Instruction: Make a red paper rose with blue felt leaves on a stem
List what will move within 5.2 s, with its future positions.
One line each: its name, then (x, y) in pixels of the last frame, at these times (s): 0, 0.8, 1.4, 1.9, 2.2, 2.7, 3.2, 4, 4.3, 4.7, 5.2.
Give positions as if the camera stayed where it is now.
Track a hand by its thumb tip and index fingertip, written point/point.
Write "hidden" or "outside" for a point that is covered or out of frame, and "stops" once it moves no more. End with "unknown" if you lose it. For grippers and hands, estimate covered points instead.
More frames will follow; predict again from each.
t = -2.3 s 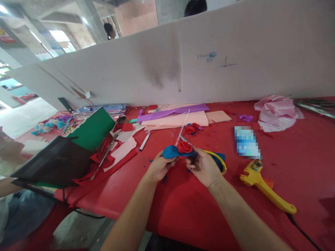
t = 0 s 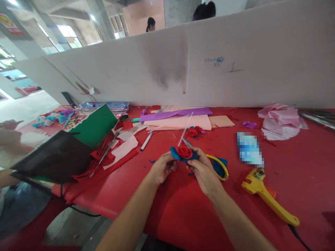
red paper rose with blue felt leaves: (184, 153) (184, 151) (191, 154) (191, 153) (189, 151) (181, 148) (183, 150) (185, 152) (183, 153) (182, 152) (184, 147)
left hand: (177, 156)/(176, 159) (176, 150)/(178, 157) (184, 156)/(183, 160) (182, 158)/(183, 154) (182, 155)/(181, 153) (179, 155)/(175, 150) (181, 157)/(176, 156) (181, 158)/(176, 159) (182, 159)/(178, 156) (181, 158)/(176, 157) (181, 157)/(178, 155)
right hand: (188, 160)/(189, 150) (187, 157)/(191, 146) (188, 153)/(196, 142) (190, 152)/(196, 144) (190, 155)/(196, 141) (186, 157)/(191, 148) (191, 156)/(194, 147) (190, 155)/(195, 146) (189, 156)/(193, 146) (193, 154)/(195, 146) (195, 152)/(197, 148)

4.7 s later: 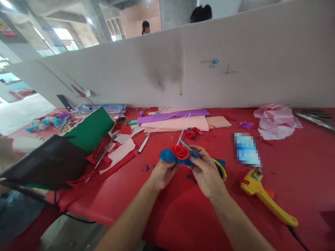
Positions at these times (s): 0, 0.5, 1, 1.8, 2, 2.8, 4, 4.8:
red paper rose with blue felt leaves: (180, 154) (181, 149) (177, 150) (180, 155) (183, 155) (184, 160) (183, 154) (183, 155)
left hand: (178, 160)/(173, 160) (178, 159)/(175, 158) (176, 159)/(173, 157) (181, 166)/(179, 159) (184, 166)/(182, 161) (184, 165)/(182, 163) (184, 165)/(180, 160) (180, 159)/(180, 157)
right hand: (190, 156)/(192, 148) (193, 154)/(194, 150) (199, 151)/(197, 148) (181, 164)/(180, 156) (181, 163)/(181, 160) (181, 164)/(182, 163) (184, 160)/(183, 156) (184, 159)/(186, 158)

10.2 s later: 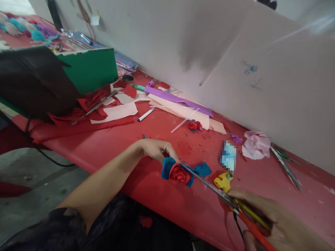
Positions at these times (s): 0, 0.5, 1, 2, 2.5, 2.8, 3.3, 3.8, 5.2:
red paper rose with blue felt leaves: (178, 173) (181, 161) (171, 118) (166, 117) (171, 126) (173, 125) (174, 125) (172, 124) (175, 126)
scissors with red and yellow handles: hidden hidden (202, 156) (175, 164) (174, 160) (173, 156) (175, 156) (174, 163) (198, 178)
left hand: (166, 175)/(177, 175) (175, 165)/(179, 164) (173, 126)/(173, 124) (160, 122)/(163, 119) (162, 128)/(166, 120) (161, 128)/(168, 118) (162, 128)/(169, 120) (164, 127)/(169, 122) (176, 132)/(173, 128)

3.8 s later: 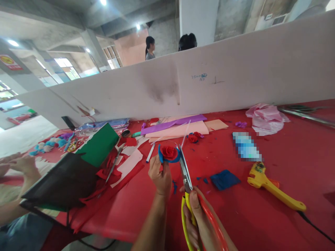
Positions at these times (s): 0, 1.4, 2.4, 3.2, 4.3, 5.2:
red paper rose with blue felt leaves: (169, 153) (171, 153) (177, 151) (191, 155) (189, 156) (188, 156)
scissors with red and yellow handles: (188, 188) (218, 192) (224, 172) stops
left hand: (164, 159)/(166, 153) (175, 159)/(172, 155) (179, 160)/(179, 160) (187, 154)/(186, 152) (187, 156)/(185, 155) (189, 156)/(189, 155)
right hand: (183, 198)/(177, 192) (221, 203)/(217, 195) (181, 158)/(179, 154) (194, 158)/(192, 156) stops

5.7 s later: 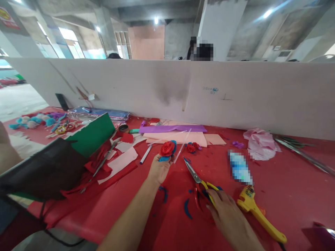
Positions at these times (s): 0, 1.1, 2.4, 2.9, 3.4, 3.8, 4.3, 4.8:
red paper rose with blue felt leaves: (167, 150) (160, 145) (176, 152) (176, 153) (185, 158) stops
scissors with red and yellow handles: (200, 183) (198, 172) (198, 180) stops
yellow hot glue gun: (258, 213) (258, 213) hidden hidden (259, 201) (210, 187) (206, 184) (207, 184)
left hand: (172, 157)/(169, 155) (163, 151)/(161, 151) (176, 160)/(174, 154) (175, 157)/(173, 154) (182, 161)/(182, 159) stops
right hand: (211, 200)/(206, 191) (204, 180)/(203, 181) unknown

